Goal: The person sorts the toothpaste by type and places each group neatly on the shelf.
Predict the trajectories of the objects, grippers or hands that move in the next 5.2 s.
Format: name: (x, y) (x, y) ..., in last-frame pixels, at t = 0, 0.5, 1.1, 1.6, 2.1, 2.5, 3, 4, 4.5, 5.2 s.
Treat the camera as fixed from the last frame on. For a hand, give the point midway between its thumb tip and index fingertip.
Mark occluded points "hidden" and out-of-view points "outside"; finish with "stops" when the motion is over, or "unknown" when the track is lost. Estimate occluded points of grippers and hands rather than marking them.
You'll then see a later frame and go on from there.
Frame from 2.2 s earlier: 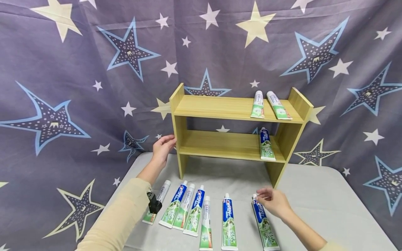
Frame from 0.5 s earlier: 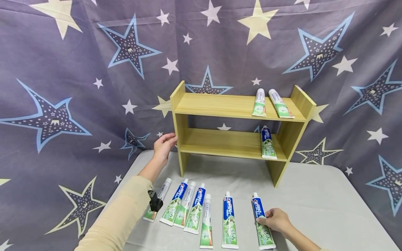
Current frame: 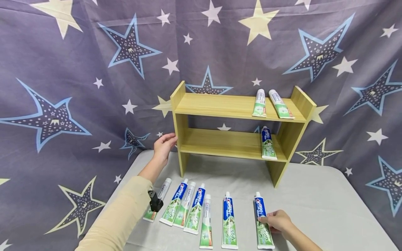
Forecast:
blue and green Crest toothpaste tube: (262, 222) (262, 219) (261, 216) (260, 209) (259, 193) (255, 182) (253, 164) (252, 141) stops
right hand: (258, 219) (258, 215) (257, 213) (255, 205) (253, 190) (251, 179) (249, 161) (249, 139) (248, 139) (253, 138)

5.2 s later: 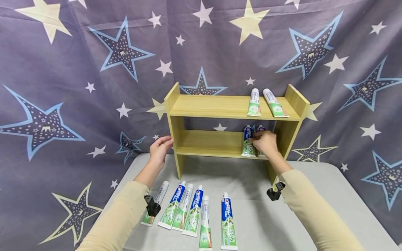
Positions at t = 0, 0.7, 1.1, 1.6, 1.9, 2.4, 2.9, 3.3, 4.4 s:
blue and green Crest toothpaste tube: (227, 222) (227, 222) (227, 222) (227, 222) (228, 223) (227, 222) (226, 222) (225, 222) (228, 198)
right hand: (248, 138) (249, 168) (241, 193) (229, 210) (226, 213) (223, 212) (222, 214) (221, 213) (224, 191)

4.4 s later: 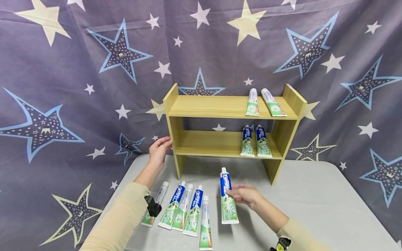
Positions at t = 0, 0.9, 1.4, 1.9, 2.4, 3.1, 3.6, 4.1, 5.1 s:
blue and green Crest toothpaste tube: (227, 197) (232, 185) (234, 178) (232, 166) (228, 153) (230, 143) stops
left hand: (169, 139) (169, 139) (169, 139) (169, 139) (169, 139) (169, 139) (169, 139) (169, 139) (170, 161)
right hand: (224, 191) (228, 177) (231, 170) (228, 160) (225, 147) (228, 136) (228, 138) (231, 133) (265, 149)

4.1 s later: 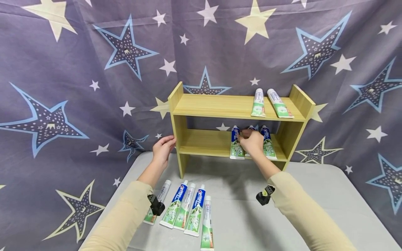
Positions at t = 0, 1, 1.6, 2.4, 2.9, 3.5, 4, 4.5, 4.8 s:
white and green toothpaste tube: (207, 223) (207, 223) (207, 223) (206, 223) (210, 224) (212, 225) (215, 222) (219, 217) (221, 212)
left hand: (173, 138) (173, 160) (192, 188) (205, 206) (209, 208) (211, 214) (214, 212) (219, 206) (222, 202)
right hand: (235, 134) (270, 151) (290, 151) (289, 148) stops

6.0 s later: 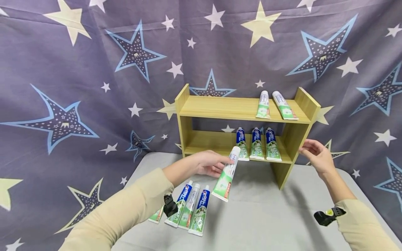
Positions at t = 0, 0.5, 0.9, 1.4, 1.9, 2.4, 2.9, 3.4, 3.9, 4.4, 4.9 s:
white and green toothpaste tube: (227, 174) (232, 164) (235, 146) (240, 120) (236, 99) (241, 98) (244, 105) stops
left hand: (228, 165) (232, 153) (234, 135) (238, 113) (235, 94) (239, 94) (241, 97) (239, 99) (234, 99) (235, 101) (223, 116)

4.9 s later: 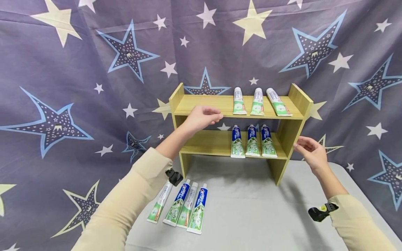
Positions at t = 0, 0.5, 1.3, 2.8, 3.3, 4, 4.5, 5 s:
blue and green Crest toothpaste tube: (199, 208) (199, 208) (199, 208) (201, 209) (203, 210) (207, 212) (208, 210) (208, 204)
left hand: (217, 115) (201, 143) (196, 181) (199, 201) (200, 202) (203, 203) (206, 203) (206, 198)

